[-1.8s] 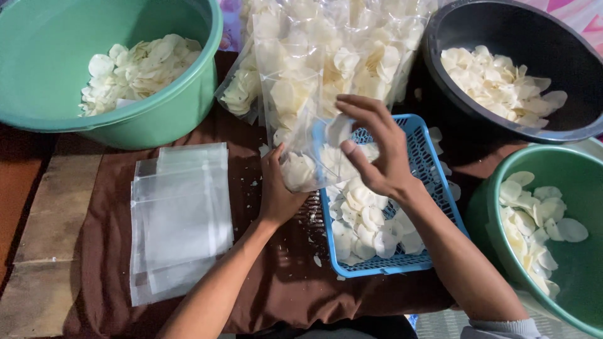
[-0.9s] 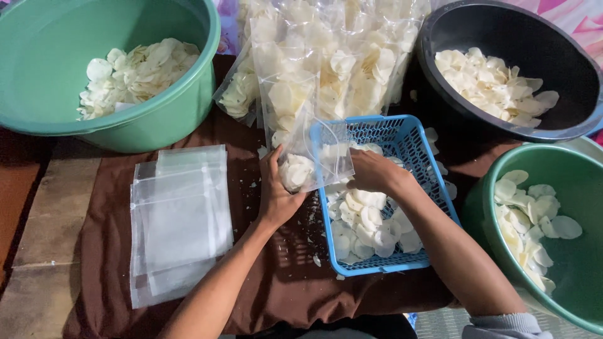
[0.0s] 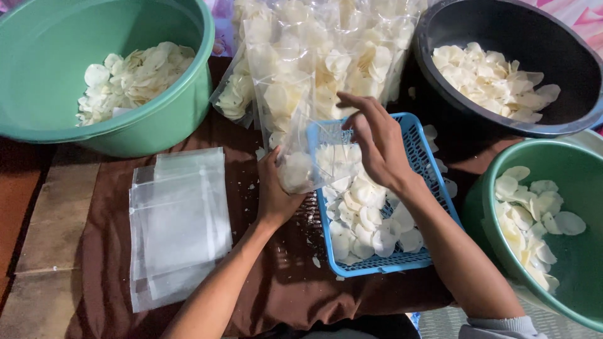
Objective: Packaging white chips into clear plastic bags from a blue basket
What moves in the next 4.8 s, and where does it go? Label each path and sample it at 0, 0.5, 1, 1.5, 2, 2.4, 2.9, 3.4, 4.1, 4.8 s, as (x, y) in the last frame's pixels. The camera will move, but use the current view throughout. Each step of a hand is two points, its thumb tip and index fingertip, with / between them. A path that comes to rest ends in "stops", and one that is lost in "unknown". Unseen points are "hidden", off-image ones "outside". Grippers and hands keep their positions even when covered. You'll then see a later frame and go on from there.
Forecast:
white chip: hidden hidden (362, 108) (329, 122) hidden hidden hidden hidden hidden hidden
right hand: (358, 113)/(336, 93) (339, 179)/(343, 171) (375, 106)/(390, 86) (344, 118)/(337, 112) (373, 115)/(351, 103) (328, 171)/(330, 159) (337, 172)/(332, 157) (341, 129)/(332, 97) (335, 164)/(337, 154) (329, 131)/(324, 96)

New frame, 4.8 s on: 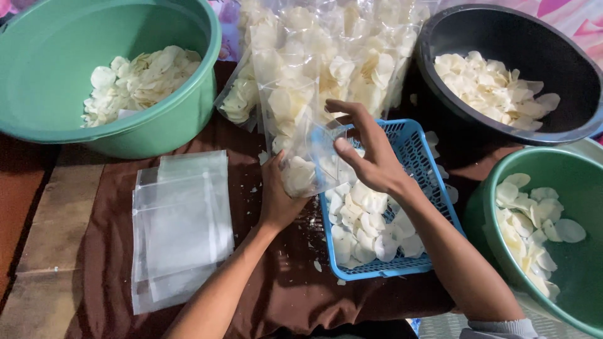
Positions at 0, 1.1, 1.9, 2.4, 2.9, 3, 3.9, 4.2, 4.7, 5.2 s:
right hand: (333, 138)/(328, 103) (345, 128)/(354, 109) (354, 149)/(362, 137) (352, 180)/(347, 171) (357, 178)/(357, 168) (356, 163)/(356, 160) (362, 129)/(381, 122) (377, 127)/(362, 117) (339, 183)/(340, 176) (346, 124)/(349, 115)

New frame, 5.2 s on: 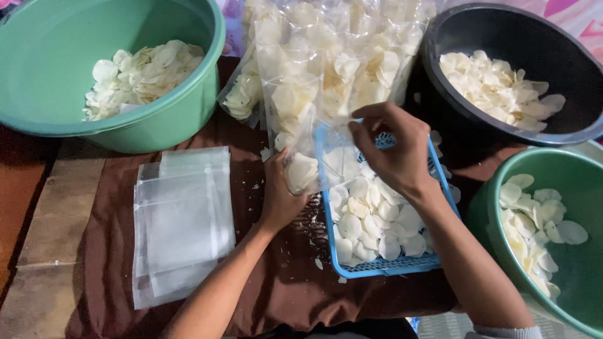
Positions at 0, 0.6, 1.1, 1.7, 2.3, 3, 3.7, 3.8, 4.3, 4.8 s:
right hand: (351, 122)/(354, 113) (350, 189)/(349, 165) (366, 118)/(381, 82) (355, 132)/(337, 105) (351, 173)/(353, 169) (350, 133)/(343, 127) (372, 110)/(364, 119) (354, 142)/(355, 143) (341, 182)/(342, 181) (373, 111)/(378, 103)

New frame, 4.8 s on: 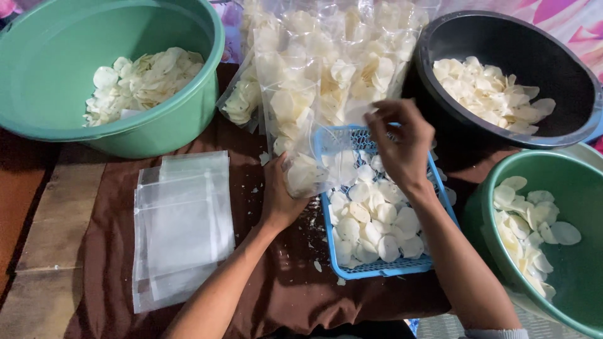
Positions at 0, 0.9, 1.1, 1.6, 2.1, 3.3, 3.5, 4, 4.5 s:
clear plastic bag of chips: (311, 160) (313, 159) (312, 160) (310, 160) (294, 164) (311, 157) stops
left hand: (314, 190)/(289, 150) (313, 192)/(289, 151) (315, 192)/(288, 152) (311, 191)/(288, 148) (309, 184)/(267, 140) (314, 192)/(288, 152) stops
right hand: (369, 114)/(374, 107) (352, 174)/(349, 168) (354, 170)/(351, 167) (329, 125)/(341, 121) (350, 129)/(353, 129) (350, 259)/(332, 189) (344, 251)/(328, 188) (349, 153)/(346, 152) (355, 174)/(351, 162)

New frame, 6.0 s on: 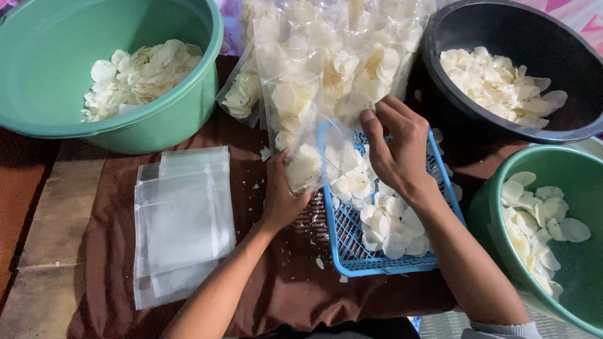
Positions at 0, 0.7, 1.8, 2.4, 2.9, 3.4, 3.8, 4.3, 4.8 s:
left hand: (310, 188)/(290, 146) (313, 184)/(278, 143) (314, 192)/(292, 150) stops
right hand: (366, 108)/(373, 138) (363, 124)/(385, 145) (344, 177)/(352, 160) (361, 110)/(364, 102) (357, 120)/(356, 116) (354, 166)/(348, 145) (356, 134)/(362, 79) (353, 153)/(355, 146) (356, 140)/(348, 114)

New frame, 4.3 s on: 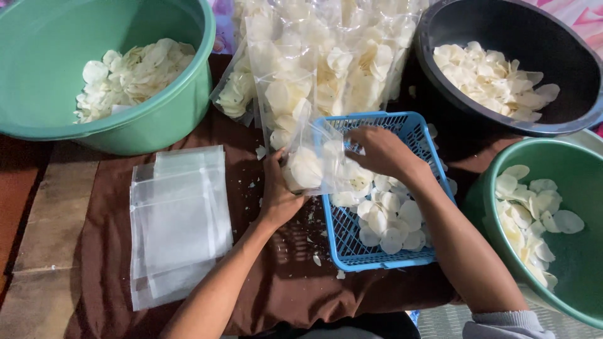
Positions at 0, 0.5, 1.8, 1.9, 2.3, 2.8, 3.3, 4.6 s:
right hand: (348, 150)/(349, 143) (350, 137)/(341, 111) (348, 162)/(348, 162) (350, 131)/(345, 124) (342, 121)/(345, 114) (340, 161)/(338, 149) (357, 155)/(357, 153) (346, 164)/(344, 161)

